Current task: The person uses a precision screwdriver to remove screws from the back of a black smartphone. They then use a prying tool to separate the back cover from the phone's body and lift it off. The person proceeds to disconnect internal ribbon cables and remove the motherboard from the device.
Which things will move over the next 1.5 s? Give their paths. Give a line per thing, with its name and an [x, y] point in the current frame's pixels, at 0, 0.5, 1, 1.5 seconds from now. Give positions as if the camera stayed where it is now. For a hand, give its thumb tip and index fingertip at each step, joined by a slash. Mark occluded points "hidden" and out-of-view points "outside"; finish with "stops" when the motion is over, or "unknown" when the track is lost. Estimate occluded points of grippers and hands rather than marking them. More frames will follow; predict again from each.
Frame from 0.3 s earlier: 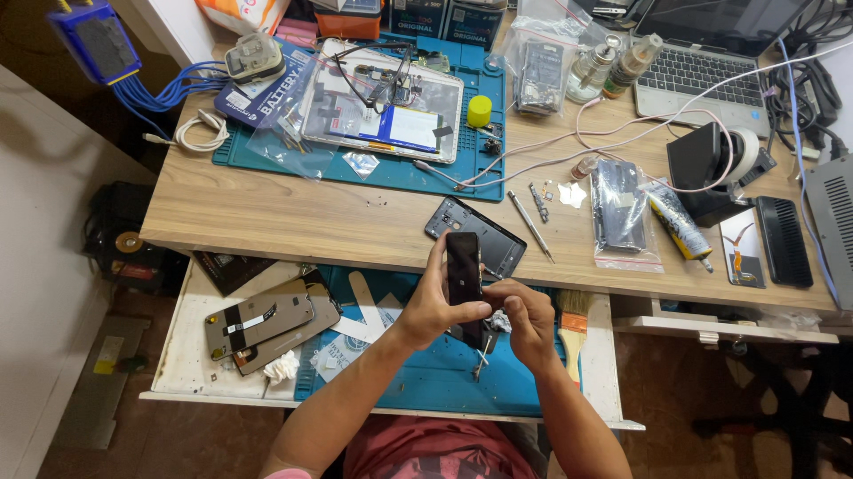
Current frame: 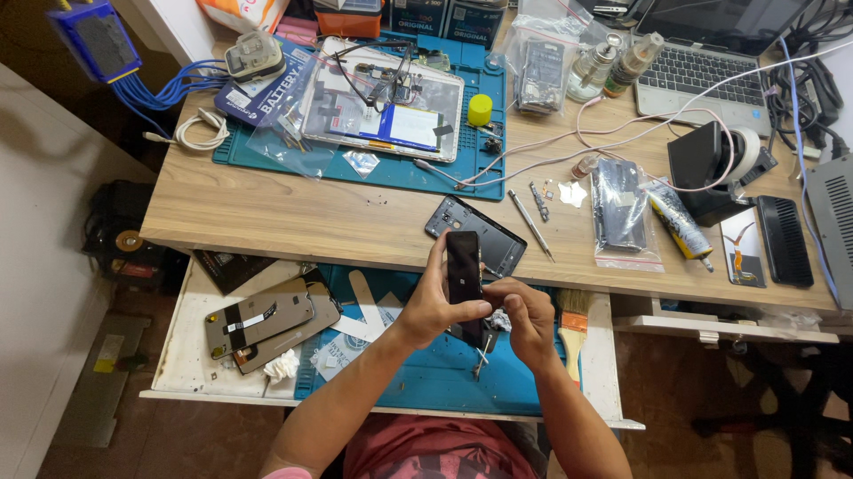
left hand: [487, 312]/[446, 231] [487, 314]/[447, 233] [488, 311]/[442, 231] [439, 257]/[442, 230]

